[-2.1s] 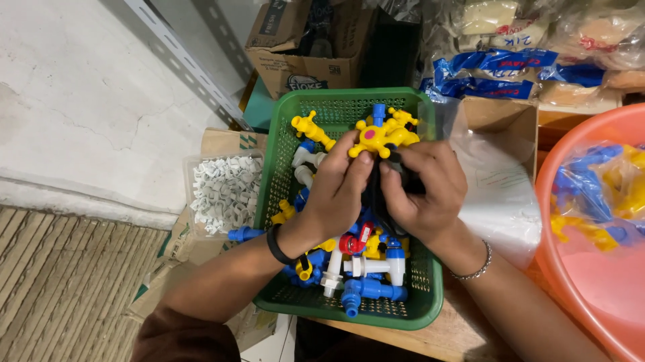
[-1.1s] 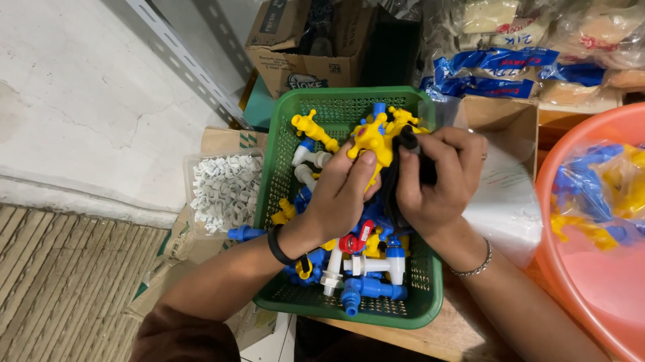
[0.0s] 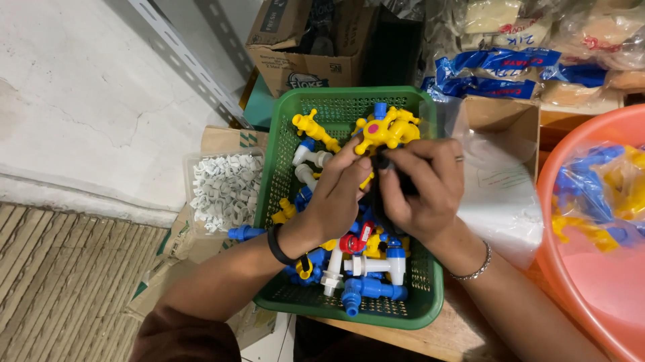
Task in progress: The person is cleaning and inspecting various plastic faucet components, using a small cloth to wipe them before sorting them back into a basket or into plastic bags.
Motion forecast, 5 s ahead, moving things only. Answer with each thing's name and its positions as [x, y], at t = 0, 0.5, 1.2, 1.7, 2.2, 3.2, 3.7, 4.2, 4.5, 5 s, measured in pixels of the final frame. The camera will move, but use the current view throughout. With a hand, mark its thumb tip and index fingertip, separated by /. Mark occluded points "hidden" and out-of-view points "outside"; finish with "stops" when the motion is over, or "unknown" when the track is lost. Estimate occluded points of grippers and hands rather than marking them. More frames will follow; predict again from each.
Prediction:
yellow plastic faucet with cross handle: [383, 134] [386, 133] [382, 146] [388, 157] [379, 141] [380, 139] [380, 149] [384, 164] [391, 169] [376, 159]
dark blue cloth: [391, 184] [390, 185] [404, 177] [411, 175] [403, 172] [394, 181] [409, 171] [411, 172] [419, 166] [407, 174]
left hand: [370, 156]/[389, 150] [360, 148]/[374, 173] [375, 160]/[391, 131] [376, 171]/[393, 129] [381, 164]/[393, 141] [375, 156]/[378, 183] [380, 163]/[390, 147] [386, 171]/[391, 128] [393, 180]/[398, 137] [386, 174]/[389, 151]
right hand: [386, 163]/[386, 154] [381, 173]/[385, 160] [407, 153]/[402, 142] [424, 141]/[421, 121] [409, 145]/[412, 137] [394, 160]/[396, 151] [416, 141]/[422, 136] [418, 143]/[418, 132] [439, 140]/[429, 130] [414, 142]/[421, 138]

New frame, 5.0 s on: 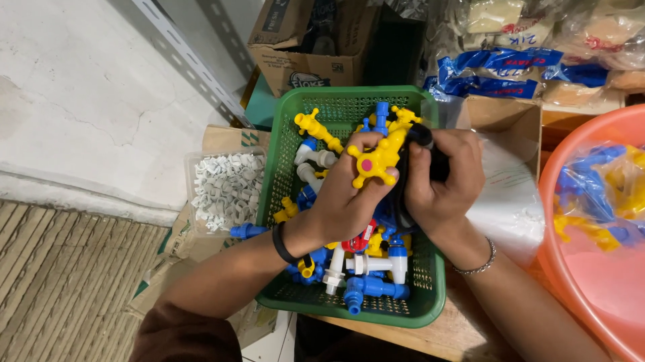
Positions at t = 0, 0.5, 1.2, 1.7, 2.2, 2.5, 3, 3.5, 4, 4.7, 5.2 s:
yellow plastic faucet with cross handle: [379, 158] [375, 149] [367, 146] [363, 151] [366, 151] [372, 153] [366, 146] [359, 139] [376, 153] [372, 148] [372, 148]
dark blue cloth: [409, 173] [401, 179] [401, 169] [403, 172] [405, 175] [400, 183] [400, 182] [402, 175] [410, 171] [403, 165] [403, 166]
left hand: [389, 173]/[392, 150] [387, 164]/[384, 175] [379, 156]/[367, 184] [373, 161]/[359, 192] [377, 161]/[361, 192] [379, 163]/[359, 190] [371, 156]/[360, 189] [366, 156]/[360, 128] [385, 165]/[394, 143] [381, 155]/[391, 151] [378, 164]/[383, 164]
right hand: [417, 140]/[423, 137] [407, 148]/[401, 145] [414, 144]/[417, 131] [416, 150]/[415, 125] [438, 154]/[414, 146] [441, 135]/[421, 165] [439, 142]/[423, 168] [437, 147]/[441, 137] [415, 145]/[437, 117] [414, 160]/[411, 125] [400, 151]/[412, 126]

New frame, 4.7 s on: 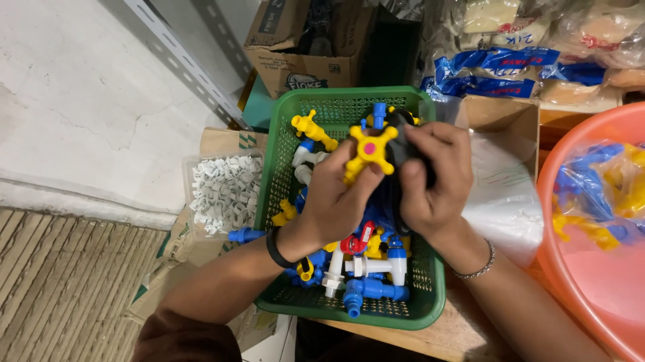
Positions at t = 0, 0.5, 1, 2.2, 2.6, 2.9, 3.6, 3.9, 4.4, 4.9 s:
yellow plastic faucet with cross handle: [369, 151] [370, 150] [379, 156] [390, 140] [455, 129] [451, 132] [377, 103] [332, 101] [392, 135] [423, 119]
dark blue cloth: [399, 169] [399, 169] [403, 179] [396, 202] [406, 187] stops
small clear plastic bag: hidden hidden hidden hidden hidden hidden [447, 143] [418, 125] [406, 176] [388, 163]
left hand: [378, 158]/[388, 153] [376, 166]/[381, 166] [388, 160]/[397, 144] [387, 160]/[380, 144] [453, 153]/[458, 138] [439, 152]/[443, 127] [399, 140]/[391, 118] [387, 110]/[386, 93] [387, 149]/[371, 141] [389, 148]/[360, 90]
right hand: [412, 162]/[409, 127] [397, 153]/[409, 128] [413, 146]/[414, 130] [396, 161]/[399, 151] [461, 170]/[481, 120] [455, 179]/[473, 136] [466, 145]/[452, 177] [431, 126]/[417, 152] [420, 130]/[437, 102] [432, 120]/[428, 113]

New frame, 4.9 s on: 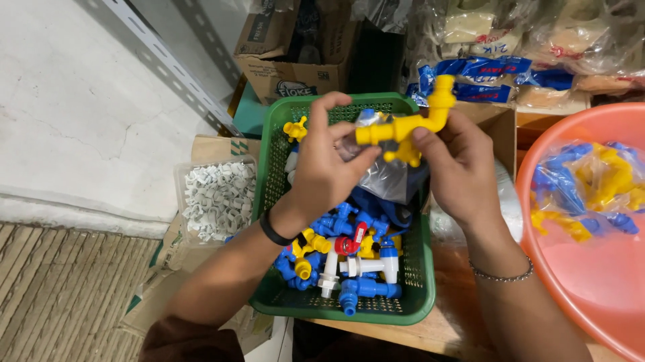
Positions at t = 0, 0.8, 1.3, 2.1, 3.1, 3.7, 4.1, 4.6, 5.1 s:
yellow plastic faucet with cross handle: [410, 127] [451, 110] [450, 117] [419, 123] [401, 131] [376, 129] [364, 121] [358, 126] [355, 127]
small clear plastic bag: [379, 169] [372, 167] [366, 163] [369, 173] [373, 176] [362, 169] [361, 162] [358, 165] [357, 168]
left hand: [379, 154]/[351, 101] [375, 149]/[369, 135] [377, 149]/[367, 132] [382, 158]/[382, 137] [384, 157]/[383, 131] [381, 143]/[372, 119] [367, 131]/[369, 108] [359, 126]/[368, 118] [355, 122]/[364, 120]
right hand: [419, 127]/[414, 121] [470, 120]/[479, 82] [465, 124]/[475, 84] [422, 127]/[436, 105] [410, 131]/[415, 121] [409, 126]/[393, 126] [387, 144]/[390, 127] [385, 151]/[391, 148] [385, 157]/[385, 157]

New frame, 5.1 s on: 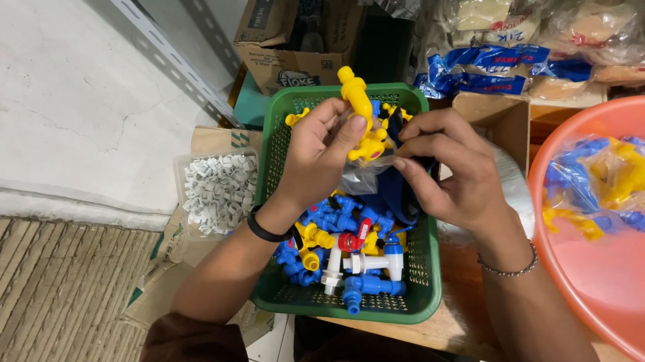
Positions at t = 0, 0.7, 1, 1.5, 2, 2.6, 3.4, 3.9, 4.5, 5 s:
yellow plastic faucet with cross handle: [363, 121] [359, 116] [360, 119] [370, 123] [388, 126] [391, 146] [396, 137] [375, 127] [366, 129] [371, 137]
small clear plastic bag: [365, 165] [361, 170] [367, 170] [374, 164] [381, 165] [382, 165] [376, 180] [374, 168] [365, 158] [368, 160]
left hand: [364, 116]/[372, 113] [371, 122]/[362, 117] [380, 127]/[363, 118] [378, 126]/[372, 116] [387, 137]/[386, 99] [374, 132]/[384, 129] [393, 155]/[391, 158] [359, 125]/[367, 145] [358, 113]/[375, 96] [369, 112]/[373, 102]
right hand: [394, 154]/[394, 154] [369, 171]/[371, 166] [374, 161]/[372, 161] [408, 138]/[408, 139] [419, 135]/[426, 131] [403, 139]/[414, 115] [404, 125]/[415, 118] [418, 112]/[412, 110] [392, 119]/[404, 103] [384, 111]/[373, 66]

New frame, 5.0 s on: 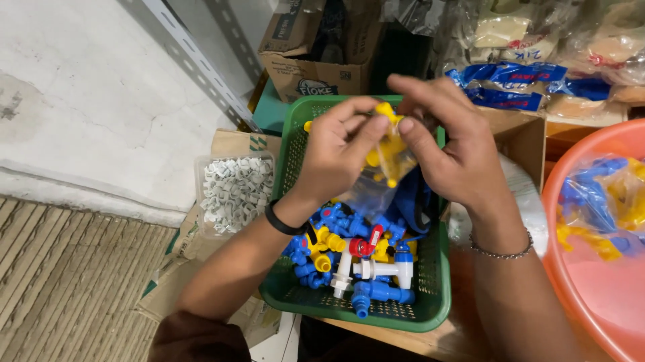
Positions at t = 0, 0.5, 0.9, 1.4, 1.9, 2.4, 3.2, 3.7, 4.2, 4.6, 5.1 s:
yellow plastic faucet with cross handle: [387, 145] [391, 149] [371, 154] [366, 154] [369, 136] [374, 162] [385, 164] [382, 152] [377, 152] [374, 145] [369, 121]
small clear plastic bag: [383, 167] [386, 155] [378, 149] [383, 119] [379, 107] [374, 125] [393, 132] [386, 143] [387, 153] [386, 154] [380, 126]
left hand: [386, 121]/[390, 112] [380, 105]/[378, 113] [361, 100]/[364, 102] [389, 134]/[370, 112] [392, 143]/[367, 98] [341, 100]/[325, 63] [381, 143]/[373, 101] [383, 151]/[372, 99] [376, 141]/[372, 118] [371, 128]/[366, 90] [366, 121]/[359, 92]
right hand: [400, 120]/[391, 79] [386, 135]/[391, 110] [396, 122]/[390, 117] [399, 123]/[404, 117] [407, 111]/[411, 92] [411, 111]/[425, 88] [419, 119]/[421, 103] [417, 128]/[420, 125] [427, 119]/[425, 123] [423, 124]/[424, 109] [392, 147]/[396, 115]

